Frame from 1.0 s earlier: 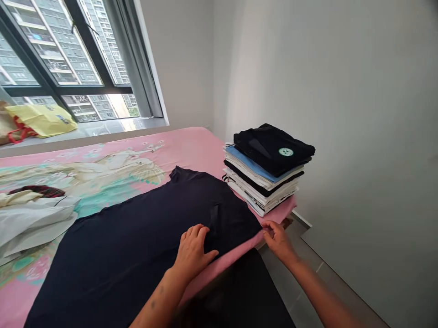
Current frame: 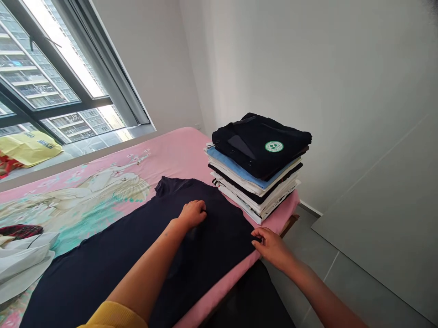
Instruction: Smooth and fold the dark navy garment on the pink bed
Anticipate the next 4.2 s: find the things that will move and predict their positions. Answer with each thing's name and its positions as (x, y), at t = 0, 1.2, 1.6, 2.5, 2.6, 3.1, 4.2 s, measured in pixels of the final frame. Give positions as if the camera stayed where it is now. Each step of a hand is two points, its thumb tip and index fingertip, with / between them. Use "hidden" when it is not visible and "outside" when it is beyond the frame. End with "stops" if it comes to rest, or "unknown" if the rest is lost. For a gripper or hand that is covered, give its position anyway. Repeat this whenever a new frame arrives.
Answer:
dark navy T-shirt: (147, 253) (146, 268) (142, 267) (125, 298) (124, 296) (128, 293) (138, 290)
left hand: (203, 213)/(206, 211) (184, 236)/(186, 231) (161, 277)/(165, 277) outside outside outside outside
right hand: (255, 241)/(252, 237) (257, 241)/(256, 238) (248, 243)/(251, 239) (235, 235)/(241, 231) (246, 241)/(254, 238) (250, 254)/(261, 255) (191, 250)/(193, 245)

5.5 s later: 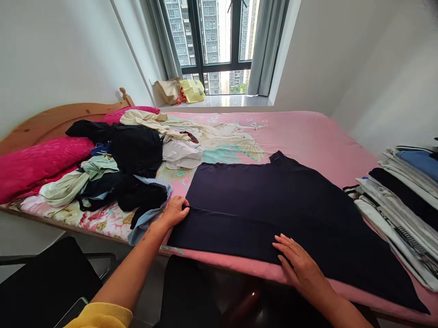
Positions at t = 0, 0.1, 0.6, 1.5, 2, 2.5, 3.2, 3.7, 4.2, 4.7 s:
dark navy T-shirt: (267, 214) (268, 213) (250, 205) (266, 197) (261, 196) (260, 195) (264, 195) (267, 196) (274, 196) (264, 199)
left hand: (189, 206)/(190, 205) (187, 205)/(188, 205) (220, 229)/(228, 216) (324, 254)/(332, 241) (314, 217)/(310, 213) (307, 216)/(308, 210) (314, 209)/(314, 203) (340, 232)/(348, 231) (334, 214)/(324, 201) (318, 211)/(309, 209)
right hand: (282, 258)/(273, 245) (283, 257)/(273, 244) (309, 260)/(302, 240) (399, 276)/(385, 259) (357, 222)/(348, 217) (363, 207)/(360, 205) (373, 210)/(371, 203) (420, 282)/(410, 281) (432, 288)/(426, 293) (349, 214)/(352, 216)

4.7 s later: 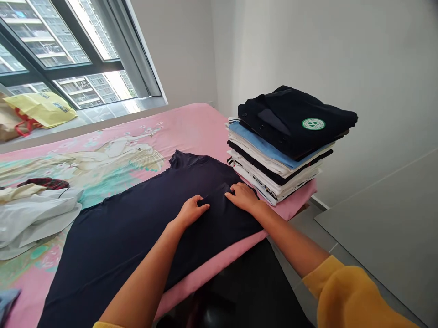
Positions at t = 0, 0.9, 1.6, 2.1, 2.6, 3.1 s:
dark navy T-shirt: (157, 228) (158, 227) (146, 236) (157, 225) (164, 220) (163, 221)
left hand: (209, 205)/(205, 205) (186, 229)/(184, 230) (194, 251)/(199, 237) (224, 195)/(219, 186) (219, 191)/(216, 189) (218, 193)/(217, 190)
right hand: (228, 192)/(232, 191) (229, 187)/(229, 183) (270, 214)/(266, 202) (272, 228)/(265, 217) (271, 220)/(267, 219) (269, 216)/(271, 221)

